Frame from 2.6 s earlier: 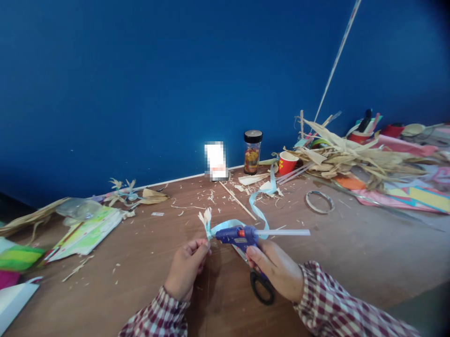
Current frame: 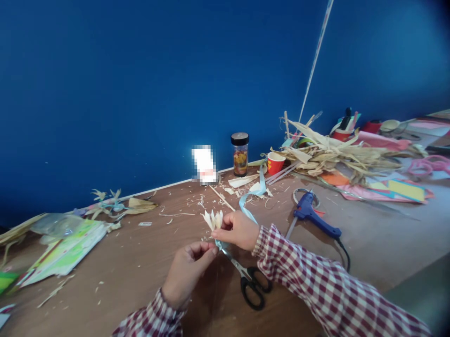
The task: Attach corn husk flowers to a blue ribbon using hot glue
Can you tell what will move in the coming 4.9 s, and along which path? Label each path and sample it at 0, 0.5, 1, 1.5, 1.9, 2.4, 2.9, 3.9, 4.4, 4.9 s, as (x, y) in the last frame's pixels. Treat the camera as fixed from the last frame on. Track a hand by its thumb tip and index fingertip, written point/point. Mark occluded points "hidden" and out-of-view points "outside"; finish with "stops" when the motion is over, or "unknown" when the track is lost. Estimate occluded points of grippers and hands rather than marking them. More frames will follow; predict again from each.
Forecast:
corn husk flower on a wire stem: (214, 224) (215, 224) (214, 225) (213, 225) (209, 220) (202, 224) (203, 229) stops
left hand: (219, 248)/(219, 254) (222, 248)/(219, 254) (220, 245)/(213, 237) (217, 240)/(210, 228) (212, 233)/(211, 226) (206, 233)/(208, 228) (213, 235)/(212, 237) (214, 236)/(213, 237) (214, 238)/(213, 238) (215, 240)/(213, 234)
right hand: (213, 234)/(224, 238) (213, 235)/(223, 239) (213, 235)/(224, 239) (213, 237)/(221, 239) (216, 222)/(218, 235) (216, 237)/(216, 240) (218, 240)/(218, 242) stops

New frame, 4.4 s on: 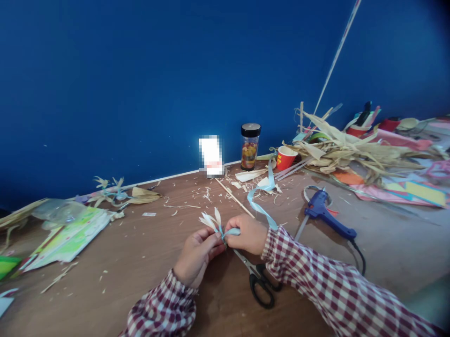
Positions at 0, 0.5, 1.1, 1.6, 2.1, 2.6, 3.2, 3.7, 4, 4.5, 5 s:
corn husk flower on a wire stem: (214, 223) (214, 221) (210, 218) (208, 218) (212, 219) (207, 217) (203, 215) (204, 214) (198, 212) (204, 213) (207, 216)
light blue ribbon: (258, 208) (258, 208) (233, 226) (260, 208) (259, 207) (260, 207) (252, 227) (252, 225) (250, 226) (256, 207) (255, 211)
left hand: (223, 233)/(222, 233) (225, 236)/(221, 228) (221, 232)/(218, 226) (219, 230)/(217, 225) (221, 232)/(220, 226) (219, 230)/(217, 224) (214, 228)/(211, 223) (214, 228)/(212, 222) (210, 226)/(207, 219) (214, 228)/(212, 222) (219, 231)/(213, 227)
right hand: (227, 240)/(227, 239) (227, 238)/(226, 239) (237, 210)/(235, 198) (226, 223)/(227, 210) (227, 237)/(223, 216) (228, 221)/(224, 214) (251, 191)/(247, 196) (246, 192)/(239, 198) (257, 181)/(256, 194) (225, 217)/(219, 221) (221, 231)/(223, 238)

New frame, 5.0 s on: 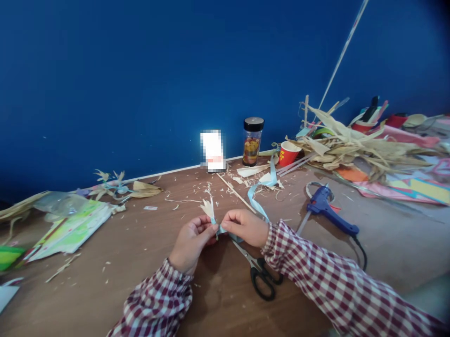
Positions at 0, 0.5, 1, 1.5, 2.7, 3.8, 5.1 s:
corn husk flower on a wire stem: (209, 210) (213, 211) (226, 206) (219, 208) (232, 202) (230, 205) (227, 207)
left hand: (221, 225)/(215, 221) (222, 227)/(215, 222) (220, 223)/(218, 221) (227, 228)/(217, 221) (201, 217)/(204, 218) (200, 212)/(222, 230) (230, 232)/(229, 242)
right hand: (222, 225)/(224, 231) (227, 213)/(228, 224) (224, 213)/(230, 220) (227, 208)/(225, 208) (227, 208)/(228, 217) (225, 212)/(228, 222) (225, 215)/(226, 222)

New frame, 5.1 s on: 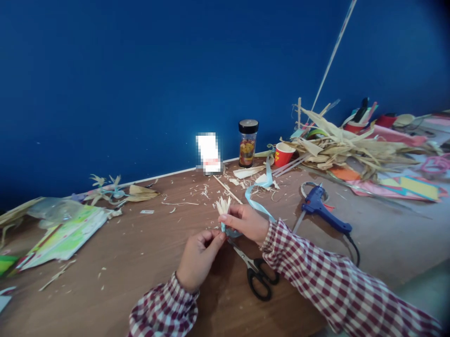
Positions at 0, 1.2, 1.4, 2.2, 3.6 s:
corn husk flower on a wire stem: (223, 209) (226, 207) (224, 208) (224, 208) (210, 215)
left hand: (226, 233)/(225, 244) (226, 234)/(223, 242) (227, 236)/(224, 245) (224, 231)/(222, 236) (217, 230)/(217, 227)
right hand: (221, 217)/(221, 224) (222, 213)/(220, 222) (221, 215)/(219, 224) (220, 218)/(219, 222) (218, 237)/(220, 237)

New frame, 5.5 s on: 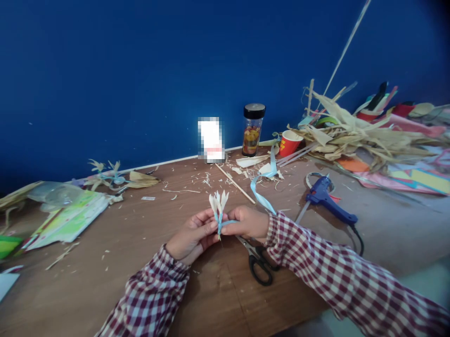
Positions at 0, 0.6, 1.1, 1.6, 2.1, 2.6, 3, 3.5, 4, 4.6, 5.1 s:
corn husk flower on a wire stem: (219, 205) (201, 200) (207, 209) stops
light blue ribbon: (262, 199) (237, 213) (255, 197) stops
left hand: (219, 223)/(221, 212) (206, 212)/(207, 205) (207, 208)/(212, 200) (213, 209)/(218, 203) (212, 213)/(215, 209) (213, 210)/(214, 204) (202, 205)/(206, 199) (204, 204)/(208, 200) (210, 208)/(209, 202) (203, 204)/(204, 198) (197, 203)/(199, 199)

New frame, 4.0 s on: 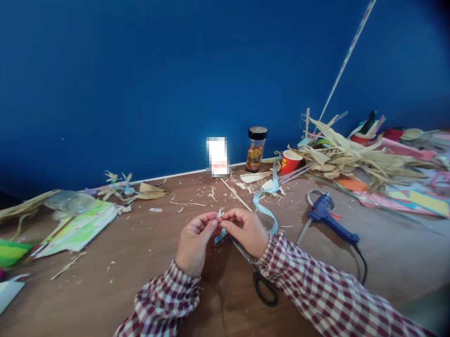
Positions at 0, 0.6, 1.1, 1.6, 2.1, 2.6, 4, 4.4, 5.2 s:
corn husk flower on a wire stem: (220, 216) (220, 216) (220, 216) (220, 216) (220, 216) (220, 216) (190, 200) (200, 192) (199, 198)
light blue ribbon: (264, 211) (264, 211) (264, 211) (264, 211) (264, 211) (264, 211) (242, 223) (242, 225) (243, 229)
left hand: (218, 221)/(216, 215) (211, 217)/(212, 212) (205, 216)/(205, 212) (189, 202)/(193, 197) (218, 178)/(226, 177) (204, 194)/(206, 186) (201, 219)/(198, 226) (197, 218)/(196, 220) (198, 228)/(196, 230)
right hand: (224, 221)/(221, 221) (232, 215)/(230, 218) (254, 191)/(252, 194) (255, 166)/(250, 163) (228, 199)/(223, 200) (231, 198)/(233, 209) (371, 161)/(379, 176) (323, 167)/(325, 168) (268, 171)/(266, 178)

